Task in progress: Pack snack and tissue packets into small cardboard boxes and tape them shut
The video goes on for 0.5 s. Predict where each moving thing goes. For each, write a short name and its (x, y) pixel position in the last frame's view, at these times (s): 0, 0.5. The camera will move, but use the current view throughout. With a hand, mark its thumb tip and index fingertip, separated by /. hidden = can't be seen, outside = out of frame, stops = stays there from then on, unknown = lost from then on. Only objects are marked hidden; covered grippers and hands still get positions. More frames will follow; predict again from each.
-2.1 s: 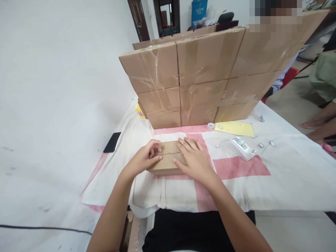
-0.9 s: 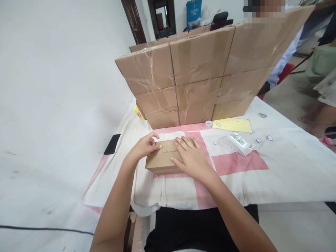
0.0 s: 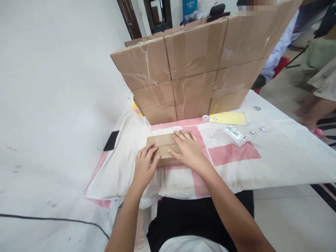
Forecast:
left hand: (158, 156)/(158, 148) (156, 161)/(155, 155)
right hand: (168, 149)/(170, 137) (185, 165)/(181, 143)

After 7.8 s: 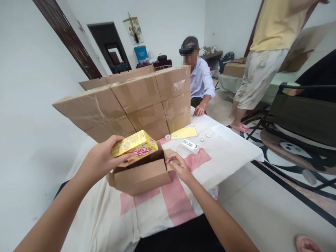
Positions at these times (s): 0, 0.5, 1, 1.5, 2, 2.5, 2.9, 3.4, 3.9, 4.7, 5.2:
small brown cardboard box: (141, 174) (139, 172) (135, 173) (137, 169) (131, 176) (132, 179) (132, 176) (137, 179) stops
yellow snack box: (134, 148) (144, 160) (145, 165) (144, 166) (135, 177) (135, 177) hidden hidden hidden hidden hidden
left hand: (132, 152)/(125, 142) (141, 166)/(140, 159) (137, 170)/(146, 170) (139, 175)/(142, 162) unknown
right hand: (170, 161)/(168, 159) (157, 182)/(159, 179) (158, 182)/(158, 181) (157, 183)/(158, 154) (149, 186)/(151, 184) (149, 178)/(152, 180) (151, 173)/(153, 148) (152, 170)/(147, 164) (163, 158)/(160, 160) (191, 144)/(193, 144) (190, 143)/(194, 147)

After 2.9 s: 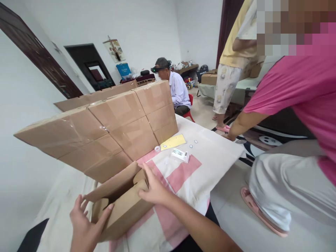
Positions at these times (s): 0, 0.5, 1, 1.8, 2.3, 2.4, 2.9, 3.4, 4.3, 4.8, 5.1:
small brown cardboard box: (119, 203) (125, 205) (126, 202) (125, 203) (124, 203) (125, 203) (125, 202) (125, 202) (125, 200) (124, 199) (124, 198)
left hand: (111, 203)/(80, 195) (115, 217)/(118, 201) (121, 218)/(119, 202) (122, 219)/(120, 202) (122, 219)/(119, 201) (122, 219)/(119, 201) (122, 220)/(118, 201) (122, 221)/(118, 202) (120, 219)/(117, 200) (120, 215)/(117, 199) (120, 215)/(117, 199)
right hand: (140, 194)/(140, 165) (141, 190)/(135, 184) (152, 174)/(149, 177) (180, 153)/(183, 153) (179, 152)/(183, 155) (179, 152)/(183, 155) (180, 152)/(184, 154) (182, 152)/(187, 154) stops

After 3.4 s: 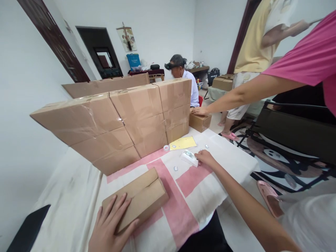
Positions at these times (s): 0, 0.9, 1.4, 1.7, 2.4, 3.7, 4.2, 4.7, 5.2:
small brown cardboard box: (135, 200) (136, 199) (135, 197) (135, 197) (136, 193) (136, 193) (137, 194) (139, 195) (138, 197)
left hand: (131, 219)/(129, 199) (130, 217)/(128, 198) (132, 215)/(129, 197) (132, 214)/(129, 197) (133, 211)/(130, 195) (134, 209)/(130, 193) (134, 208)/(130, 191) stops
right hand: (194, 156)/(199, 159) (194, 157)/(199, 161) (196, 156)/(198, 161) (196, 157)/(200, 161) (196, 158)/(202, 162) (198, 160)/(204, 162) (199, 162)/(205, 162) (195, 156)/(193, 156) (202, 159)/(203, 163)

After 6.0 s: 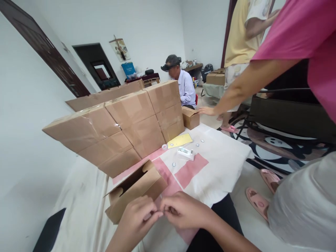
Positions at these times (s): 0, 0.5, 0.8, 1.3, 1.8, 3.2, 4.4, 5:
small brown cardboard box: (135, 193) (135, 193) (133, 194) (133, 189) (132, 189) (133, 189) (138, 191) (127, 197)
short strip of clear tape: (159, 209) (138, 208) (124, 208) (126, 196) (131, 189) (135, 182) (133, 185) (133, 185)
small blue-edged white label: (197, 144) (197, 144) (197, 144) (197, 144) (197, 144) (197, 144) (198, 145) (178, 160)
right hand: (167, 215)/(163, 218) (163, 170)/(158, 167) (140, 192)/(138, 181) (139, 190)/(137, 176) (140, 188)/(137, 177) (140, 188)/(137, 179) (199, 146)/(198, 143) (181, 157)/(180, 160)

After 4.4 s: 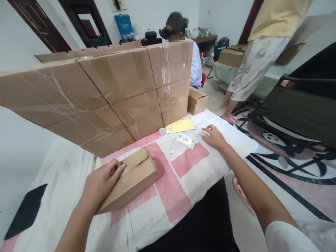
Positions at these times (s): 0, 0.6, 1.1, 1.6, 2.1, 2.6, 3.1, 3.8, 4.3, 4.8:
small brown cardboard box: (129, 180) (115, 185) (111, 187) (111, 186) (121, 183) (127, 180) (128, 180) (128, 183) (128, 183) (126, 182)
small blue-edged white label: (200, 134) (178, 150) (131, 162) (131, 162) (153, 156) (187, 117) (189, 126) (188, 125) (189, 122) hidden
left hand: (124, 165)/(118, 172) (97, 179)/(94, 184) (86, 186)/(83, 192) (87, 186)/(86, 191) (96, 181)/(95, 187) (114, 174)/(112, 178) (121, 170)/(119, 176) (121, 170)/(117, 177) (120, 171)/(117, 177) (113, 173)/(112, 170)
right hand: (203, 135)/(201, 131) (183, 147)/(181, 150) (138, 162)/(132, 164) (137, 158)/(124, 158) (155, 153)/(145, 167) (188, 117)/(188, 124) (188, 117)/(189, 120) (185, 119)/(186, 121) (189, 114)/(189, 117) (178, 140)/(175, 138)

